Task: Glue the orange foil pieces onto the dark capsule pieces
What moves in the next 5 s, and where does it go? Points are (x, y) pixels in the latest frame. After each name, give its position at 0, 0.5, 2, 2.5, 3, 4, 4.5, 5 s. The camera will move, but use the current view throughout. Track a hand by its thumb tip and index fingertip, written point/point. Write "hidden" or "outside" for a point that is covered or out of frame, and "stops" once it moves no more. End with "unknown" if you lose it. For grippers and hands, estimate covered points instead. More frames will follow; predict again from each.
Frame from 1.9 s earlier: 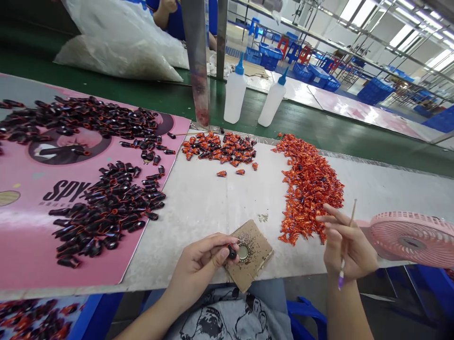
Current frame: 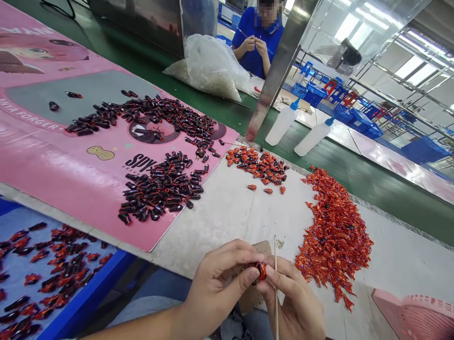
wooden glue stick with purple end: (276, 288) (273, 306) (270, 299) (270, 302) (287, 310) (257, 273) (276, 239) (276, 239)
dark capsule piece: (258, 270) (259, 299) (260, 313) (258, 314) (266, 300) (246, 181) (239, 182) (243, 177)
orange foil piece: (262, 272) (265, 298) (272, 310) (268, 308) (273, 296) (251, 182) (243, 182) (248, 178)
cardboard square with glue cap: (257, 279) (257, 279) (257, 279) (257, 279) (257, 279) (242, 248) (243, 240) (243, 240)
left hand: (259, 271)/(269, 264) (267, 293)/(268, 298) (262, 317)/(252, 327) (258, 310)/(252, 325) (266, 312)/(273, 297) (243, 185)/(245, 189) (237, 183)/(240, 185) (237, 178)/(241, 182)
right hand: (260, 284)/(262, 271) (262, 294)/(257, 290) (267, 321)/(259, 330) (266, 320)/(258, 326) (280, 286)/(261, 314) (240, 272)/(256, 245) (291, 234)/(283, 216) (293, 223)/(290, 205)

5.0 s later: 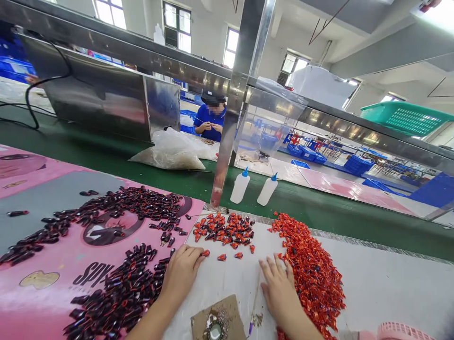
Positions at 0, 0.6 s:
left hand: (200, 252)/(205, 254) (187, 248)/(202, 241)
right hand: (263, 279)/(257, 259) (268, 184)/(272, 184)

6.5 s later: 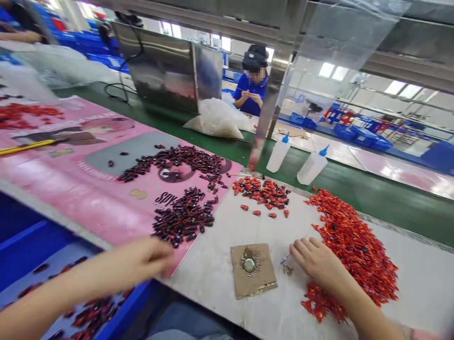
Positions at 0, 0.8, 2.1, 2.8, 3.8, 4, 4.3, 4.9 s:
wooden glue stick with purple end: (289, 256) (278, 258) (268, 262) (290, 262) (288, 262) (287, 264) (287, 264) (382, 272)
dark capsule piece: hidden (213, 230) (233, 256) (247, 268) (248, 271) (249, 272) (249, 271) (249, 277)
left hand: (180, 248)/(168, 264) (211, 235)/(217, 228) (235, 256)/(235, 245) (249, 270)/(246, 260) (249, 273)/(250, 262) (249, 274)/(251, 263) (249, 273)/(251, 262) (247, 279)/(248, 267)
right hand: (296, 248)/(293, 255) (271, 258)/(264, 269) (257, 262)/(251, 270) (275, 261)/(262, 269) (273, 263)/(259, 270) (271, 264)/(258, 271) (270, 265)/(257, 271) (363, 255)/(348, 246)

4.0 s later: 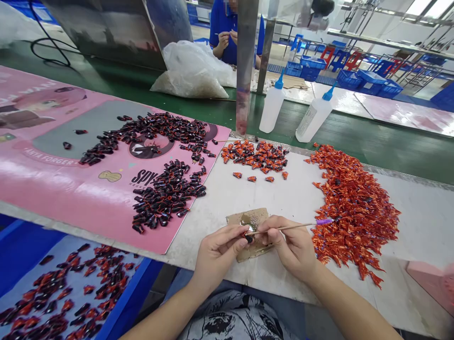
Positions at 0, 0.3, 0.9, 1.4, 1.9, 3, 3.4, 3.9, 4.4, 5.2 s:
wooden glue stick with purple end: (291, 227) (290, 227) (412, 224) (283, 247) (293, 262) (286, 277) (285, 274) (339, 247) (330, 241) (310, 285)
dark capsule piece: (248, 238) (248, 238) (250, 243) (234, 234) (236, 235) (240, 243) (240, 242) (241, 241) (242, 242) (256, 274)
orange foil piece: hidden hidden hidden hidden hidden hidden hidden hidden (316, 227) (275, 276)
left hand: (249, 240)/(250, 229) (249, 240)/(250, 229) (247, 246)/(247, 233) (234, 236)/(234, 225) (237, 237)/(240, 226) (242, 244)/(245, 234) (241, 243)/(245, 233) (241, 243)/(243, 233) (241, 244)/(243, 234) (258, 274)/(263, 261)
right hand: (271, 230)/(257, 237) (270, 231)/(256, 237) (388, 207)/(367, 199) (261, 243)/(252, 244) (267, 248)/(253, 242) (266, 265)/(246, 257) (265, 262)/(247, 253) (317, 233)/(315, 238) (322, 235)/(311, 235) (271, 277)/(282, 268)

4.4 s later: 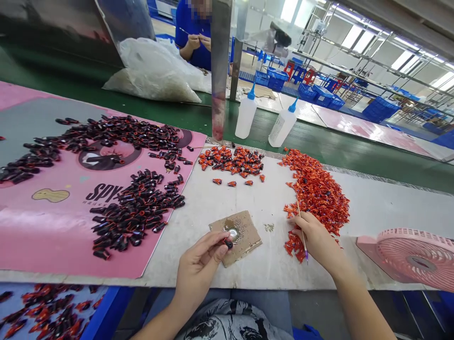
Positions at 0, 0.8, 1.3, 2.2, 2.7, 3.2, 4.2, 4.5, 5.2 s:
wooden glue stick with purple end: (302, 230) (290, 266) (277, 265) (274, 285) (274, 283) (273, 281) (271, 192) (297, 203) (275, 248)
dark capsule piece: (228, 244) (246, 267) (243, 254) (247, 265) (248, 279) (249, 276) (262, 191) (258, 197) (258, 197)
orange foil piece: (291, 219) (263, 264) (255, 246) (252, 265) (252, 279) (251, 277) (265, 191) (259, 194) (259, 194)
dark capsule piece: hidden hidden hidden hidden hidden hidden hidden (170, 209) (165, 221)
left hand: (228, 245)/(229, 236) (248, 266)/(250, 255) (243, 254)/(243, 244) (255, 265)/(257, 260) (251, 272)/(259, 279) (251, 264)/(245, 290) (175, 228)/(186, 217) (169, 218)/(179, 216) (162, 225)/(175, 220)
right hand: (296, 226)/(287, 227) (258, 267)/(267, 258) (252, 254)/(260, 242) (253, 276)/(250, 262) (252, 276)/(246, 277) (253, 277)/(245, 272) (260, 193)/(259, 191) (285, 195)/(279, 188) (259, 242)/(246, 244)

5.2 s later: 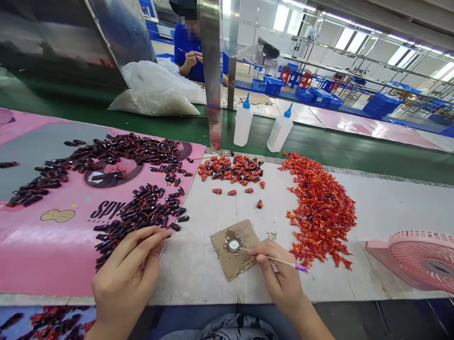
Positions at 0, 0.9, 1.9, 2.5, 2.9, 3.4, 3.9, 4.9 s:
wooden glue stick with purple end: (275, 260) (257, 248) (250, 238) (263, 253) (262, 257) (272, 256) (269, 262) (285, 271)
dark capsule piece: (163, 236) (196, 270) (201, 256) (216, 262) (218, 264) (221, 268) (224, 272) (227, 279)
left hand: (160, 241)/(173, 234) (194, 257)/(203, 276) (201, 255)/(205, 248) (218, 262)/(218, 256) (220, 263)/(222, 259) (222, 266)/(225, 262) (225, 270)/(227, 266) (226, 276)/(231, 270)
right hand: (258, 254)/(245, 256) (241, 243)/(237, 255) (237, 235)/(235, 248) (248, 250)/(232, 266) (243, 255)/(228, 271) (257, 254)/(239, 268) (252, 261)/(230, 274) (268, 267)/(246, 276)

